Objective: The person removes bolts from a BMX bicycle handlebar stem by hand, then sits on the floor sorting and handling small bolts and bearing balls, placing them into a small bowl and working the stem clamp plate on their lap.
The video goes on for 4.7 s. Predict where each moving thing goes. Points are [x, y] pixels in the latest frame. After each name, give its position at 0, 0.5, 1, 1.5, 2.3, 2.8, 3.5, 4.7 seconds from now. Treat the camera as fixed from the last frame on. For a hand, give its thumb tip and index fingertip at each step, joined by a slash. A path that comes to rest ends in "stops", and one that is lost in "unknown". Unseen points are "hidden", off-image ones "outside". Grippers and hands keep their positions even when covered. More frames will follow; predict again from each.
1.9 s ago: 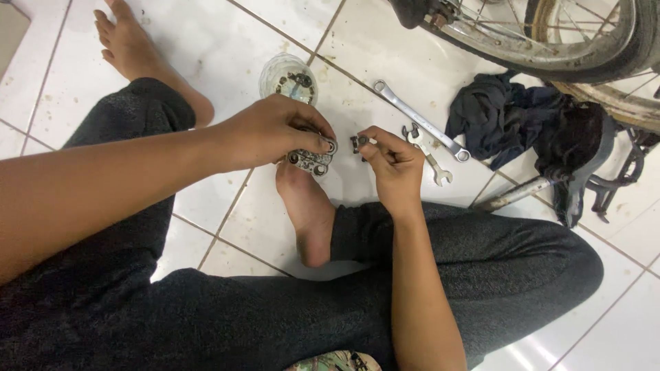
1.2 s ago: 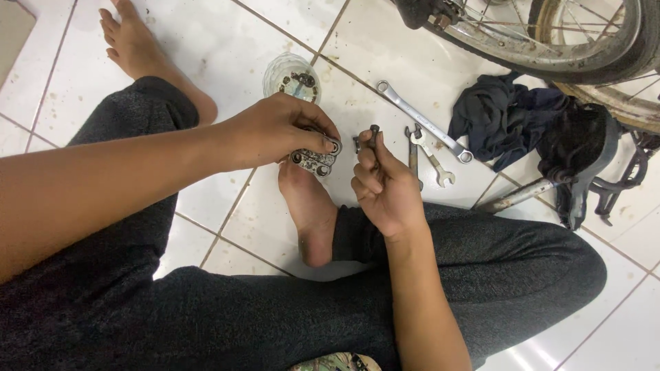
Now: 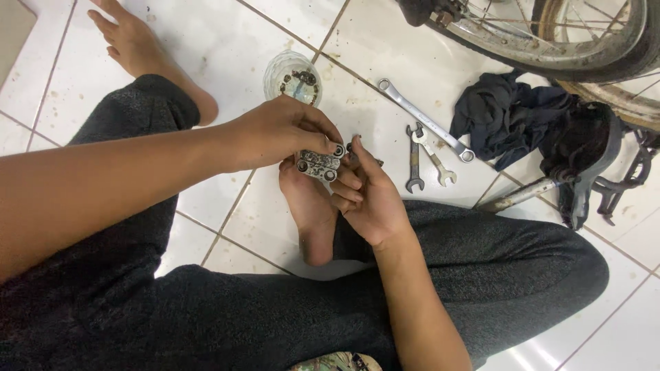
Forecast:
square metal stem clamp plate: [320, 162] [319, 162] [320, 157] [322, 153] [333, 152] [323, 154] [327, 150] [318, 148]
dark steel bolt: [353, 147] [354, 144] [355, 151] [353, 153] hidden hidden [382, 143] [383, 143]
left hand: [335, 146]/[340, 141] [337, 147]/[338, 143] [340, 135]/[338, 134] [333, 140]/[353, 137] [343, 134]/[363, 125] [344, 141]/[352, 133] [337, 134]/[349, 130] [339, 133]/[347, 131]
right hand: [357, 137]/[350, 165] [360, 137]/[354, 163] [354, 151]/[350, 144] [356, 153]/[346, 151] [389, 145]/[367, 149] [408, 151]/[386, 161] [379, 141]/[380, 134] [380, 142]/[381, 139]

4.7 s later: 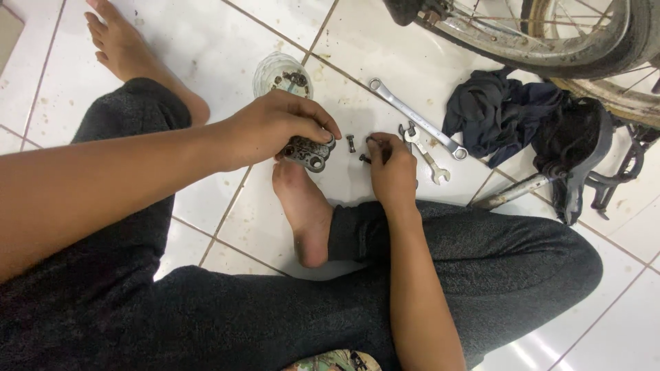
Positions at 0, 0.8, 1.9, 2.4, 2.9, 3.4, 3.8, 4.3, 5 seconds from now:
square metal stem clamp plate: [308, 150] [301, 156] [305, 165] [305, 164] [318, 161] [319, 162] [321, 166] [323, 176] [325, 177]
dark steel bolt: [375, 143] [394, 132] [371, 138] stops
left hand: [329, 135]/[337, 133] [308, 162]/[319, 145] [311, 166]/[323, 149] [316, 146]/[323, 146] [322, 149]/[336, 143] [323, 151]/[335, 144] [324, 152]/[340, 142] [337, 168]/[346, 157] [341, 166]/[345, 155]
right hand: [372, 142]/[374, 139] [398, 132]/[388, 132] [368, 144]/[371, 134] [376, 129]/[371, 141] [352, 149]/[332, 150] [348, 154]/[334, 145] [345, 158]/[334, 150] [344, 166]/[334, 168] [346, 163]/[341, 175]

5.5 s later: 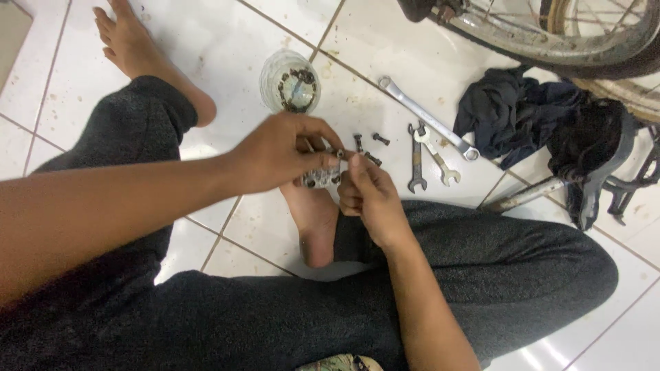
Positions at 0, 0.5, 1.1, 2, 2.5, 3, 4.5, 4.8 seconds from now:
square metal stem clamp plate: [322, 170] [323, 167] [324, 162] [329, 169] [334, 150] [340, 151] [353, 150] [357, 151]
left hand: [337, 163]/[341, 152] [327, 168]/[335, 137] [328, 172]/[335, 147] [338, 175]/[340, 156] [338, 143]/[338, 126] [340, 144]/[343, 126] [345, 146]/[361, 119] [340, 162]/[363, 122]
right hand: [355, 156]/[331, 158] [349, 153]/[337, 163] [340, 165]/[336, 147] [367, 156]/[363, 147] [348, 168]/[351, 155] [339, 161]/[348, 146] [369, 158]/[362, 195] [369, 164]/[360, 201]

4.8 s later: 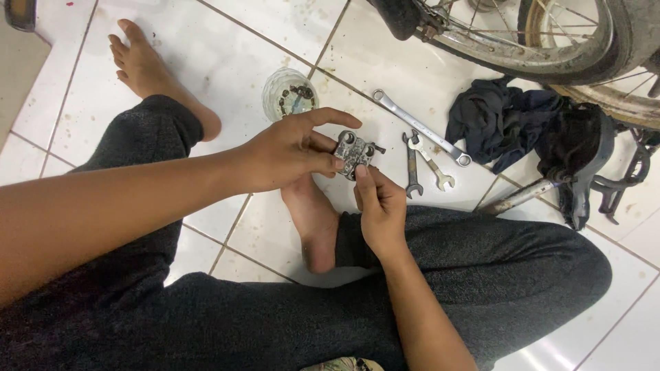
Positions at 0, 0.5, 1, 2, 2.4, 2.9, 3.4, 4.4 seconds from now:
square metal stem clamp plate: [353, 155] [352, 159] [355, 163] [363, 162] [360, 153] [330, 164] [377, 142] [352, 126]
left hand: [337, 165]/[357, 128] [341, 166]/[357, 133] [340, 172]/[354, 140] [328, 175]/[363, 134] [325, 160]/[354, 133] [299, 164]/[308, 159] [332, 161]/[332, 168] [338, 119]/[347, 125]
right hand: [364, 167]/[357, 203] [365, 168]/[360, 207] [363, 175]/[357, 210] [378, 172]/[372, 215] [375, 164]/[367, 202] [337, 172]/[330, 196] [386, 147]/[382, 160] [382, 153]/[369, 144]

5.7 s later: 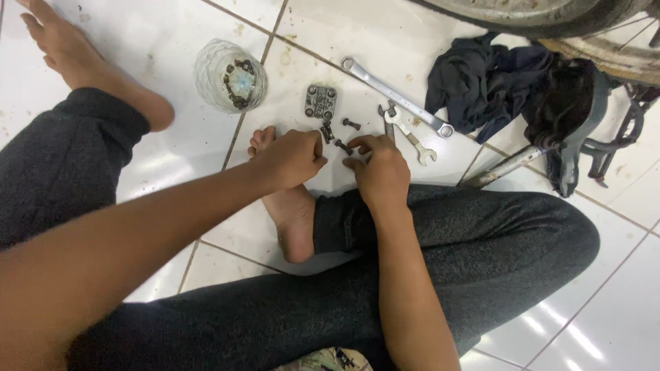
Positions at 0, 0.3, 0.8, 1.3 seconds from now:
dark steel bolt: [343, 146] [341, 141] [318, 146] [315, 149]
left hand: [321, 155]/[315, 159] [302, 172]/[296, 170] [289, 158]/[296, 121] [293, 140]/[288, 145]
right hand: [352, 160]/[353, 148] [347, 147]/[351, 142] [329, 151]/[323, 141] [320, 154]/[307, 161]

